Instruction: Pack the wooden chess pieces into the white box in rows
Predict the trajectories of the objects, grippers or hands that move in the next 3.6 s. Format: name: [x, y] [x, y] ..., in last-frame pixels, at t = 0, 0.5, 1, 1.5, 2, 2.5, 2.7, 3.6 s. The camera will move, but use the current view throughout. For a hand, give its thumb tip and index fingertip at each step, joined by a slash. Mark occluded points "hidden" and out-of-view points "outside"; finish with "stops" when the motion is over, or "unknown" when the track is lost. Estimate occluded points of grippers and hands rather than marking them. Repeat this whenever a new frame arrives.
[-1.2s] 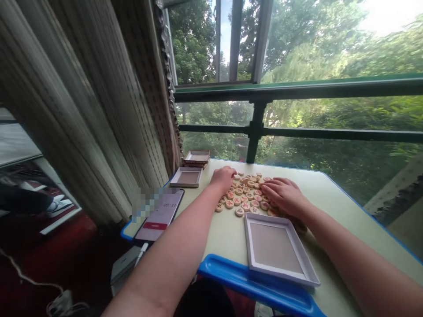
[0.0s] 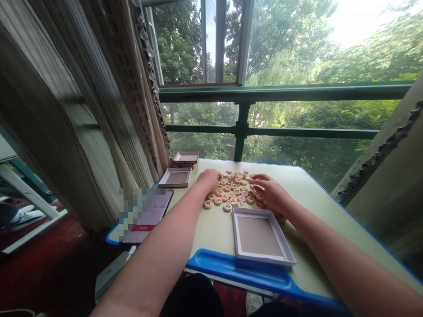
pile of round wooden chess pieces: [235, 191] [235, 192] [239, 194] [239, 194] [239, 194] [239, 194] [242, 190] [244, 191]
round wooden chess piece: hidden [256, 183] [250, 184] [244, 179] [218, 172] hidden hidden hidden
left hand: [215, 179]/[221, 178] [213, 175]/[219, 174] [250, 184]/[247, 182] [245, 185]/[244, 181] [219, 172]/[216, 172] [221, 173]/[217, 172] [234, 178]/[231, 176] [227, 174]/[228, 176]
right hand: [254, 185]/[247, 186] [258, 185]/[252, 183] [250, 185]/[252, 178] [258, 186]/[253, 181] [256, 187]/[251, 190] [262, 184]/[257, 188] [261, 184]/[256, 189] [266, 181]/[261, 184]

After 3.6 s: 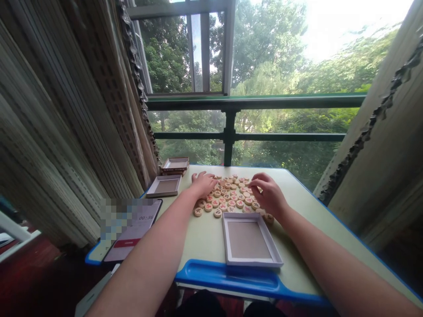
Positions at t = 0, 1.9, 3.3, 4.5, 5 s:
pile of round wooden chess pieces: [230, 195] [229, 197] [233, 196] [240, 196] [234, 195]
left hand: [216, 179]/[217, 181] [228, 192]/[230, 193] [234, 194]/[229, 198] [236, 196]/[229, 191] [214, 174]/[212, 174]
right hand: [252, 183]/[248, 187] [235, 194]/[235, 193] [246, 193]/[247, 196] [248, 192]/[249, 194] [251, 193]/[254, 195]

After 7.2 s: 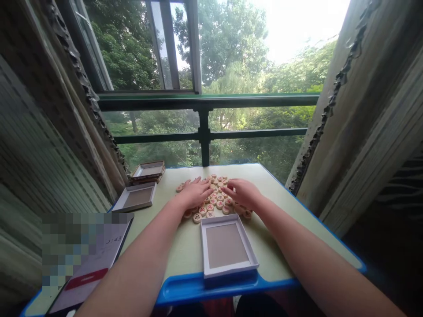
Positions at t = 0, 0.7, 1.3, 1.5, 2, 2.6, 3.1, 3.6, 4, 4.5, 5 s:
left hand: [214, 189]/[214, 185] [211, 188]/[209, 186] [207, 187]/[209, 189] [204, 183]/[202, 188] [198, 185]/[205, 177] [205, 187]/[208, 189] [204, 188]/[208, 191] [201, 187]/[208, 188] [203, 187]/[208, 189] [201, 188]/[205, 188] [213, 187]/[214, 184]
right hand: [224, 188]/[232, 195] [221, 189]/[231, 198] [221, 193]/[231, 200] [222, 191]/[231, 200] [222, 184]/[219, 180] [214, 179]/[213, 177] [215, 180]/[212, 180] [212, 181]/[211, 179] [214, 183]/[211, 181] [213, 177]/[214, 181] [219, 184]/[218, 180]

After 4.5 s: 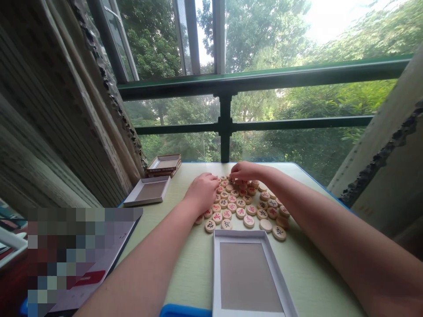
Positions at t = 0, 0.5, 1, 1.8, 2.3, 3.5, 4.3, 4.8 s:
left hand: [215, 188]/[220, 189] [231, 189]/[232, 185] [237, 193]/[236, 194] [235, 190]/[234, 194] [235, 190]/[233, 194] [228, 187]/[227, 192] [224, 180]/[221, 189] [224, 182]/[221, 191]
right hand: [231, 176]/[233, 180] [239, 186]/[237, 180] [238, 178]/[236, 180] [240, 193]/[245, 184] [243, 194]/[245, 183] [233, 191]/[227, 187] [228, 184]/[231, 187] [228, 187]/[230, 184]

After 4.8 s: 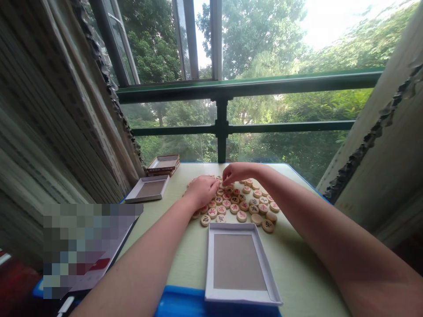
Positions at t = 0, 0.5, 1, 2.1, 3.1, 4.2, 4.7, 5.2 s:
left hand: [219, 180]/[216, 188] [214, 178]/[211, 187] [213, 178]/[209, 185] [211, 175]/[206, 188] [204, 172]/[204, 184] stops
right hand: [223, 185]/[225, 182] [222, 190]/[219, 186] [225, 187]/[222, 184] [216, 185]/[222, 187] [224, 175]/[222, 176] [210, 180]/[210, 176] [212, 181]/[213, 178] [215, 178]/[217, 174]

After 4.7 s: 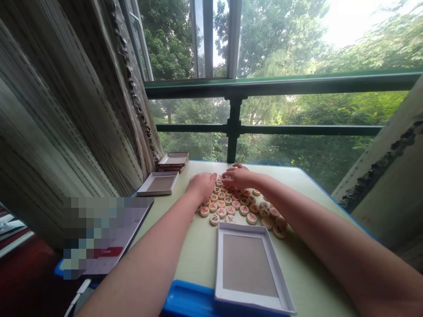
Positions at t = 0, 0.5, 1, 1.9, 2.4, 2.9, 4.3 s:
pile of round wooden chess pieces: [234, 203] [235, 204] [234, 204] [238, 213] stops
left hand: [216, 173]/[214, 183] [215, 173]/[213, 182] [214, 174]/[212, 181] [213, 160]/[214, 171] [216, 201]/[212, 190] [200, 213]/[203, 205] [210, 219]/[211, 219]
right hand: [222, 182]/[222, 178] [225, 178]/[226, 175] [224, 182]/[221, 178] [267, 204]/[261, 200] [271, 228]/[264, 223] [268, 227]/[266, 222] [272, 230]/[267, 226]

